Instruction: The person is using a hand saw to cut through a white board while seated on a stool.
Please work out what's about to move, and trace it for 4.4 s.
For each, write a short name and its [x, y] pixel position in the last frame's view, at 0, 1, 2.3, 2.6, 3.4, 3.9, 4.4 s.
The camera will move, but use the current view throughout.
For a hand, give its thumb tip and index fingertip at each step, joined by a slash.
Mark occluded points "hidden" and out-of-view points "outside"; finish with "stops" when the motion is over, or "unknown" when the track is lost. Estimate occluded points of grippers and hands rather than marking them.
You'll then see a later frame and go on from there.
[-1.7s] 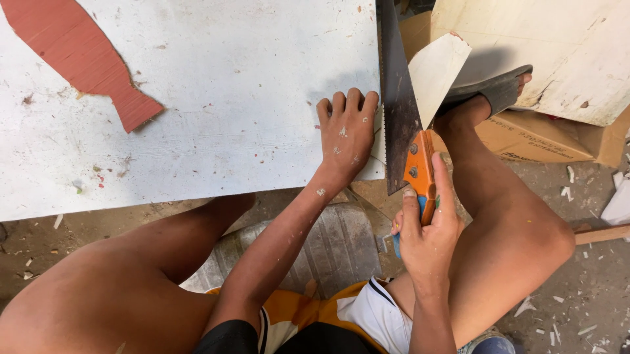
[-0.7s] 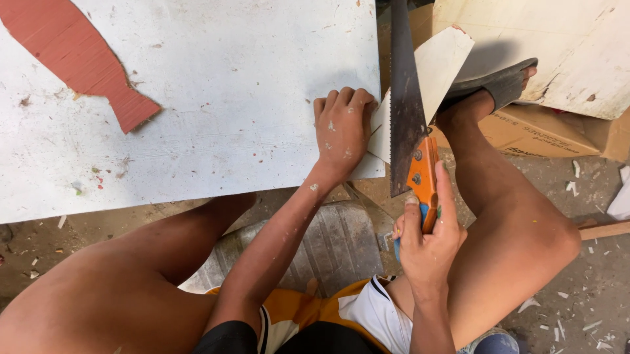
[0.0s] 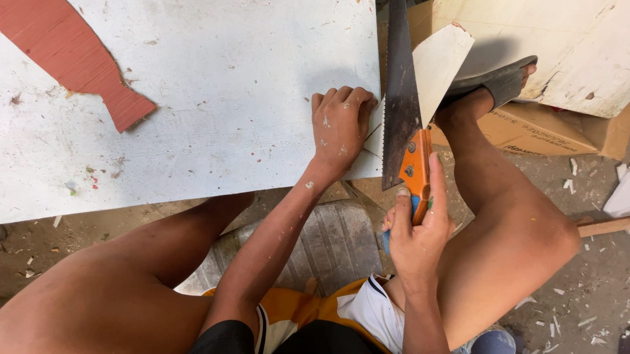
hand saw with orange and blue handle: [402, 120] [400, 118] [401, 120] [401, 122] [400, 107] [403, 124] [405, 135]
left hand: [370, 100]/[368, 103] [370, 97]/[365, 103] [369, 98]/[370, 100] [370, 96]/[370, 101] [352, 99]/[366, 108] stops
right hand: [404, 193]/[430, 158] [405, 193]/[427, 153] [402, 192]/[428, 153] [404, 189]/[428, 149] [411, 185]/[427, 141] [414, 205]/[433, 161] [420, 216]/[438, 172]

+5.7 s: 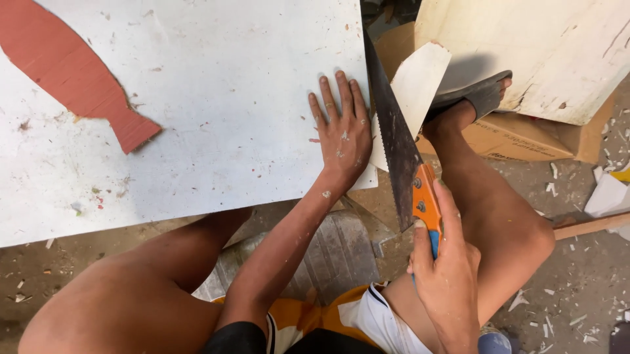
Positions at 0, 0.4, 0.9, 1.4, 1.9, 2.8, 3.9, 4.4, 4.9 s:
hand saw with orange and blue handle: [403, 157] [404, 158] [406, 163] [422, 131] [410, 134] [412, 160] [405, 131] [405, 118] [405, 124]
small white plywood piece: [409, 100] [409, 106] [409, 103] [398, 115] [415, 98] [412, 98] [419, 102] [422, 97] [425, 97]
right hand: [424, 229]/[434, 183] [424, 222]/[431, 173] [427, 223]/[430, 173] [447, 201]/[462, 152] [433, 198]/[443, 151] [439, 228]/[446, 182] [427, 193]/[436, 148] [422, 173]/[438, 129] [424, 181]/[440, 135]

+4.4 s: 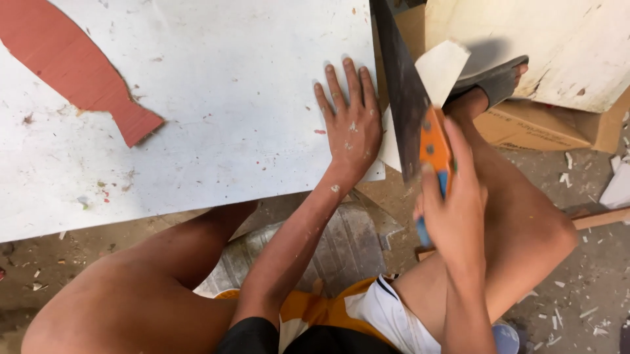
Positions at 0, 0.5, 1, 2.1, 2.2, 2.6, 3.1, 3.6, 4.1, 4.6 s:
hand saw with orange and blue handle: [413, 108] [414, 114] [414, 109] [423, 140] [429, 175] [421, 118] [427, 95] [453, 137] [473, 120] [430, 114]
small white plywood piece: [432, 85] [434, 84] [431, 81] [431, 93] [429, 96] [435, 91] [445, 75] [408, 164] [419, 107] [400, 103]
left hand: [369, 94]/[362, 65] [369, 101]/[364, 70] [363, 99]/[363, 67] [370, 102]/[363, 71] [370, 102]/[363, 70] [366, 102]/[362, 71] [365, 106]/[364, 71] [404, 120]/[394, 109] [384, 105]/[369, 115] [367, 103]/[365, 104]
right hand: [431, 166]/[448, 119] [433, 174]/[451, 126] [436, 161]/[443, 112] [444, 203]/[459, 160] [454, 250]/[470, 203] [437, 175]/[449, 126] [444, 130]/[459, 82] [457, 203]/[487, 161] [471, 200]/[523, 161] [428, 183]/[461, 144]

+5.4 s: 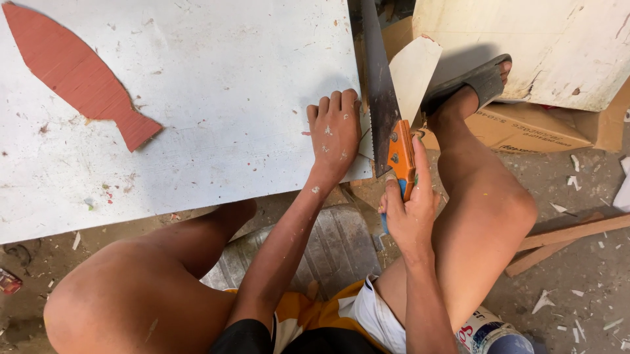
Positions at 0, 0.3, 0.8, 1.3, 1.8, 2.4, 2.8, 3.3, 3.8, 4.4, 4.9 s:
hand saw with orange and blue handle: [386, 116] [386, 115] [389, 136] [403, 180] [395, 93] [380, 84] [387, 128] [403, 185] [409, 199] [420, 209] [382, 108]
small white plywood piece: [406, 90] [407, 89] [404, 92] [402, 88] [427, 99] [403, 70] [404, 91] [398, 92] [402, 97] [401, 98] [407, 89]
left hand: [356, 103]/[352, 104] [361, 105]/[354, 104] [340, 106]/[351, 110] [339, 105]/[353, 106] [355, 108]/[354, 100] [357, 91]/[350, 107] [351, 81]/[349, 106] [357, 83]/[350, 107] [356, 82]/[353, 103] [351, 82]/[352, 102] [355, 91]/[352, 98]
right hand: [392, 180]/[416, 140] [394, 179]/[418, 139] [407, 199]/[420, 159] [426, 249]/[441, 205] [404, 157]/[426, 111] [387, 143]/[410, 102] [402, 191]/[418, 153] [425, 265]/[450, 222] [424, 300]/[469, 251] [460, 312]/[475, 266] [403, 179]/[414, 136]

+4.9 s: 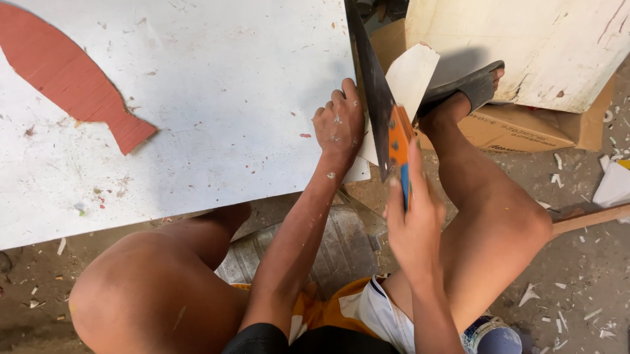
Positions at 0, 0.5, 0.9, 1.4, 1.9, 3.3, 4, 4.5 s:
hand saw with orange and blue handle: [382, 113] [403, 164] [379, 91] [417, 214] [378, 89] [408, 208] [390, 105] [391, 150]
small white plywood piece: [403, 92] [397, 99] [407, 84] [399, 99] [409, 80] [398, 100] [418, 94] [404, 95]
left hand: [351, 94]/[349, 101] [333, 102]/[349, 107] [336, 97]/[348, 105] [333, 103]/[349, 107] [338, 90]/[348, 105] [337, 89]/[346, 105] [353, 92]/[350, 103] [334, 90]/[346, 104]
right hand: [402, 183]/[414, 141] [435, 245]/[456, 199] [396, 158]/[411, 114] [479, 275]/[450, 313] [406, 146]/[419, 100] [460, 261]/[442, 264] [392, 178]/[416, 143] [408, 234]/[429, 199]

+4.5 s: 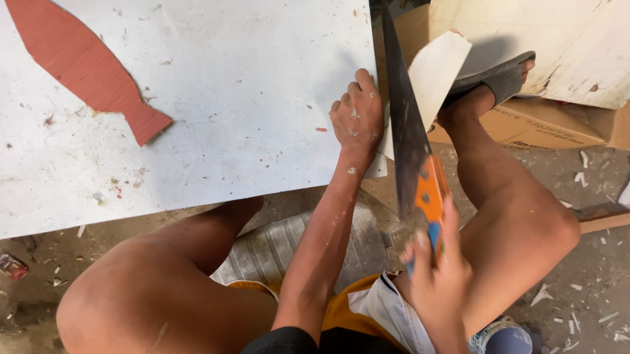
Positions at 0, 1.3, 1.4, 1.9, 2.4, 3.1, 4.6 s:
hand saw with orange and blue handle: [411, 148] [401, 148] [415, 147] [410, 104] [420, 116] [412, 92] [417, 107]
small white plywood piece: [427, 88] [421, 86] [426, 84] [414, 81] [429, 74] [430, 61] [442, 78]
left hand: [353, 81]/[365, 97] [343, 91]/[362, 87] [351, 73]/[361, 86] [357, 85]/[364, 86] [348, 83]/[362, 81] [355, 83]/[361, 79] [350, 86]/[361, 79]
right hand: [425, 235]/[450, 201] [403, 235]/[426, 208] [429, 236]/[459, 205] [426, 167]/[430, 106] [430, 196]/[453, 156] [433, 143]/[447, 95] [422, 191]/[451, 154]

